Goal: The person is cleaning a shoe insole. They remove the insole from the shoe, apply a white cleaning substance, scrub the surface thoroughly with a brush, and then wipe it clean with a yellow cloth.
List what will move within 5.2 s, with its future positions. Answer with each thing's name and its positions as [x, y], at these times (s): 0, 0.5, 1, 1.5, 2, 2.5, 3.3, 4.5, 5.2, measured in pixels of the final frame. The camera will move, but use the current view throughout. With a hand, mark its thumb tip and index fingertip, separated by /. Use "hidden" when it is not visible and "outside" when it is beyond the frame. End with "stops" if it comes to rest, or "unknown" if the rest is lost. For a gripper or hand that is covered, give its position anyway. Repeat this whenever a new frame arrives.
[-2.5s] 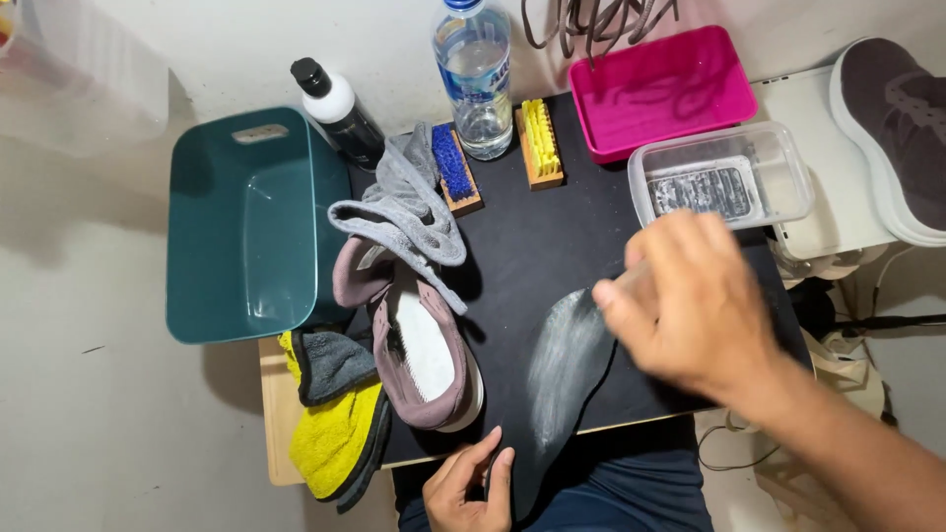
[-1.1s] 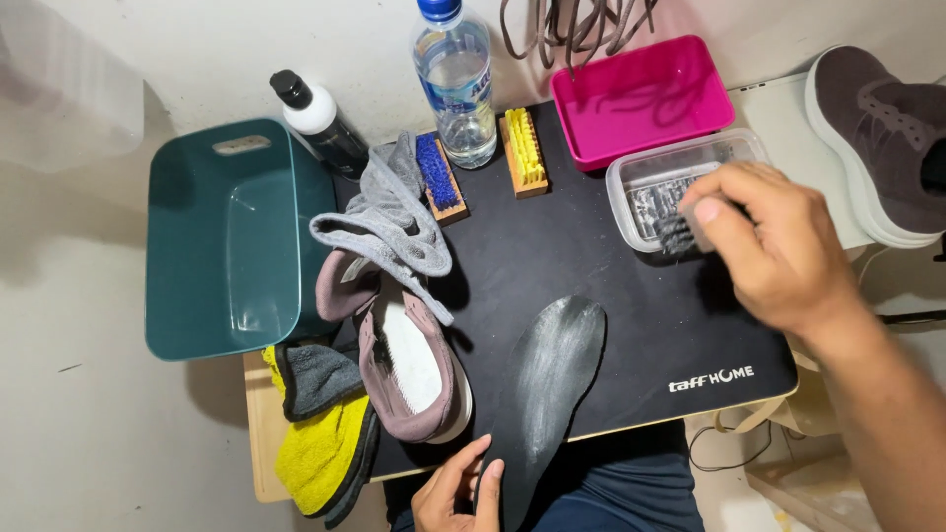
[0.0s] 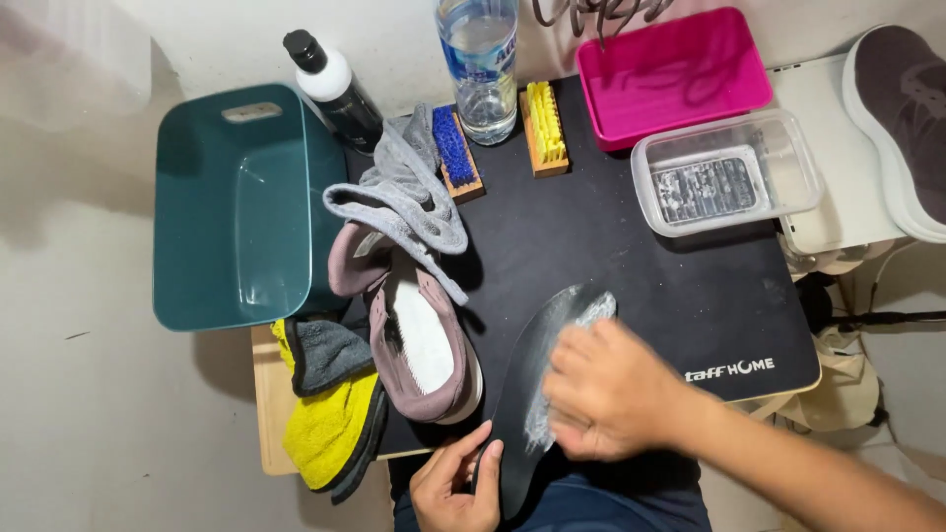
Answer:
black shoe insole: [532, 396] [541, 394] [544, 396] [546, 393] [543, 397] [547, 368] [548, 368] [541, 344] [542, 346]
wooden brush with black bristles: [579, 390] [598, 338] [549, 429] [569, 302] [554, 349] [516, 436] [538, 441] [567, 403] [609, 380]
left hand: [496, 442]/[490, 425] [496, 442]/[489, 422] [497, 442]/[491, 424] [499, 442]/[491, 422] [500, 445]/[491, 420] [490, 451]/[471, 462] [494, 454]/[468, 484] [532, 441]/[508, 430] [576, 481]/[549, 439]
right hand: [548, 421]/[569, 393] [581, 345]/[604, 321] [524, 455]/[543, 424] [543, 304]/[573, 291] [514, 364]/[541, 339] [493, 474]/[499, 443] [521, 479]/[530, 452] [537, 427]/[551, 388] [594, 403]/[590, 367]

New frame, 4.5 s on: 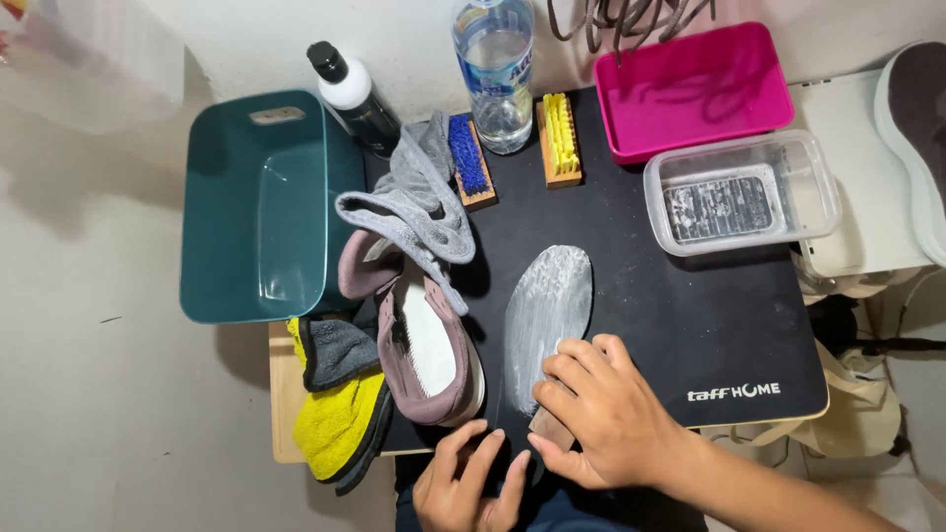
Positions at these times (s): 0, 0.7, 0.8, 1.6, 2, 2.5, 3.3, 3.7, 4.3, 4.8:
black shoe insole: [538, 355] [538, 356] [536, 357] [525, 360] [519, 368] [520, 371] [530, 378] [531, 379] [519, 373] [533, 375]
wooden brush with black bristles: [559, 414] [599, 395] [593, 395] [561, 346] [547, 387] [544, 422] [564, 301] [564, 320] [552, 380] [557, 286]
left hand: [524, 449]/[501, 436] [564, 491]/[540, 448] [563, 481]/[538, 441] [540, 454]/[533, 415] [512, 457]/[528, 433] [504, 461]/[519, 442] [506, 468]/[526, 437] [507, 468]/[529, 435] [508, 460]/[527, 433] [509, 459]/[528, 431]
right hand: [528, 436]/[544, 398] [581, 417]/[582, 380] [573, 413]/[579, 379] [532, 365]/[559, 338] [518, 407]/[542, 371] [514, 450]/[536, 412] [533, 308]/[562, 286] [538, 327]/[565, 311] [528, 411]/[550, 393] [526, 292]/[556, 274]

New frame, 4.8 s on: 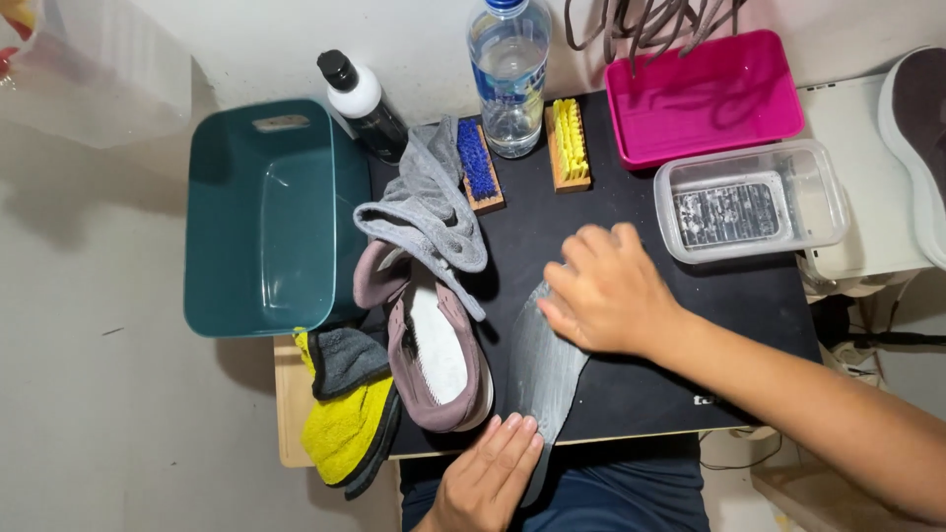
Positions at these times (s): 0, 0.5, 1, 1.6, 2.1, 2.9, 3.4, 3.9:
black shoe insole: [545, 384] [544, 375] [546, 378] [539, 391] [542, 359] [540, 363] [541, 381] [549, 380]
wooden brush with black bristles: [569, 296] [523, 366] [521, 366] [541, 323] [550, 403] [556, 411] [578, 299] [536, 341]
right hand: [538, 301]/[568, 283] [491, 409]/[514, 380] [492, 405]/[513, 382] [503, 361]/[524, 339] [524, 451]/[547, 427] [534, 463]/[556, 441] [539, 330]/[565, 315] [497, 373]/[520, 353]

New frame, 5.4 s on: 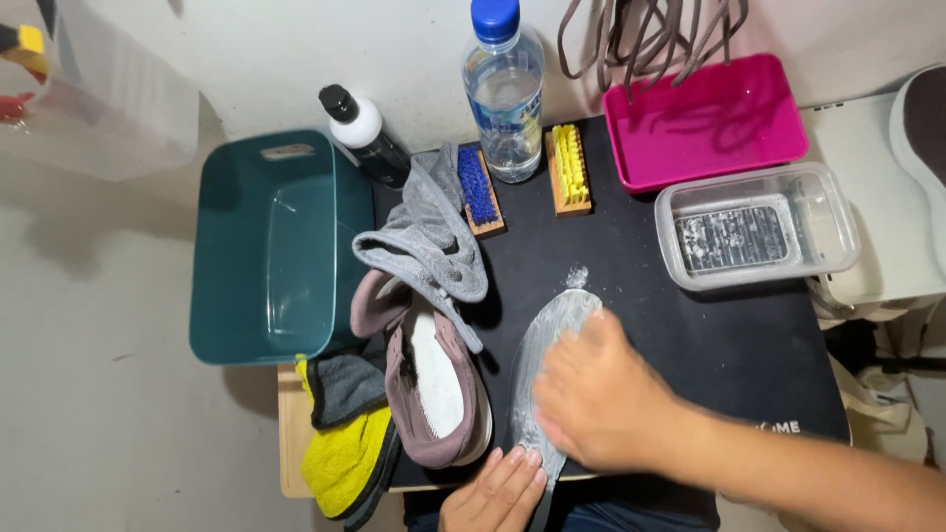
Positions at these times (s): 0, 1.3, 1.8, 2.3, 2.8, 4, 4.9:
black shoe insole: [541, 402] [569, 446] [570, 451] [578, 432] [567, 390] [569, 383] [602, 435]
wooden brush with black bristles: [576, 378] [749, 385] [746, 378] stops
yellow and gray microfiber cloth: [347, 433] [347, 433] [347, 433] [309, 461] [593, 496] [581, 458] [554, 393]
left hand: [529, 487]/[546, 471] outside/[588, 529] [377, 497]/[343, 478] [308, 508]/[309, 481] outside [610, 488]/[628, 463] [576, 408]/[589, 394]
right hand: [532, 412]/[562, 397] [734, 415]/[802, 408] [674, 517]/outside [606, 521]/outside [616, 520]/[607, 514] [620, 504]/[600, 494] [617, 509]/outside

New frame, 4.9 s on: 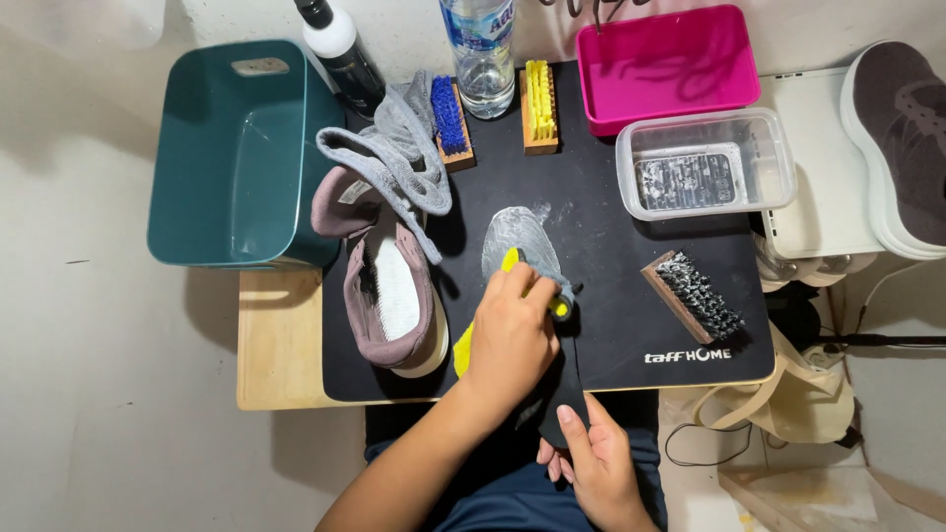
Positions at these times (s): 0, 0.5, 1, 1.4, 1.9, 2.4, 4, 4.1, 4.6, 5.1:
black shoe insole: [556, 343] [551, 337] [554, 346] [551, 340] [555, 353] [556, 349] [520, 325] stops
yellow and gray microfiber cloth: [514, 303] [495, 257] [527, 309] [504, 254] [501, 275] [500, 288] [672, 441] [692, 445] [636, 405] [743, 442]
left hand: [534, 316]/[547, 301] [501, 237]/[508, 216] [562, 317]/[569, 310] [524, 240]/[531, 223] [510, 273]/[518, 226] [519, 286]/[536, 259] [574, 401]/[580, 429] [540, 363]/[539, 404] [508, 357]/[552, 328] [580, 456]/[654, 398]
right hand: [564, 409]/[552, 433] [565, 412]/[545, 423] [563, 412]/[554, 431] [565, 413]/[543, 422] [572, 423]/[545, 430] [573, 422]/[558, 446] [753, 451]/[723, 459] [943, 492]/[905, 499] unknown

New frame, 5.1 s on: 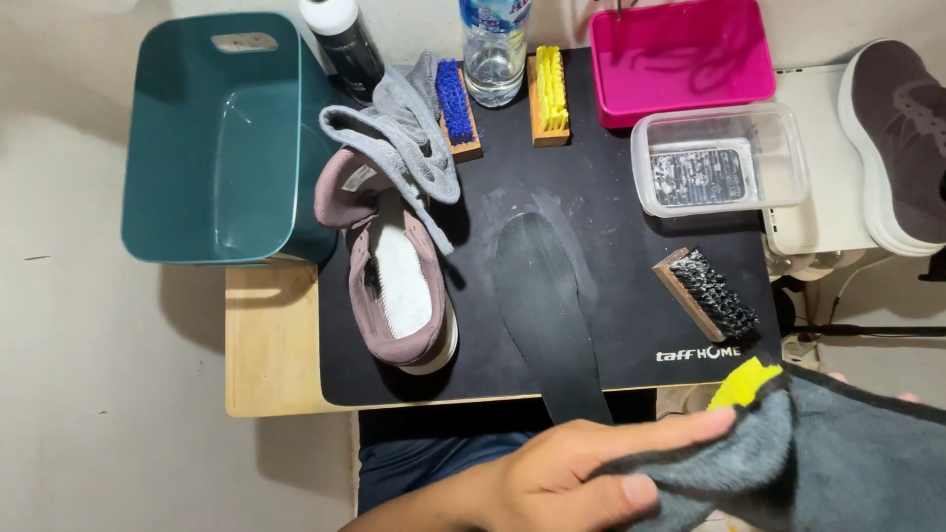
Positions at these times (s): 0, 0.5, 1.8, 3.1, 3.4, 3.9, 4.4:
black shoe insole: [553, 331] [553, 331] [543, 332] [518, 353] [513, 352] [506, 355] [501, 344]
yellow and gray microfiber cloth: [783, 451] [690, 464] [699, 405] [574, 266] [569, 256] [567, 247] [618, 244]
left hand: [652, 484]/[719, 416] [636, 451]/[635, 364] [549, 422]/[531, 446] [537, 429]/[502, 462] [529, 436]/[491, 471] [508, 444]/[484, 481] [495, 427]/[464, 458]
right hand: [928, 418]/[828, 450] [726, 519]/[726, 451] [708, 409]/[707, 340] [505, 244]/[503, 182] [502, 216]/[499, 166] [508, 200]/[503, 162] [653, 260]/[641, 217]

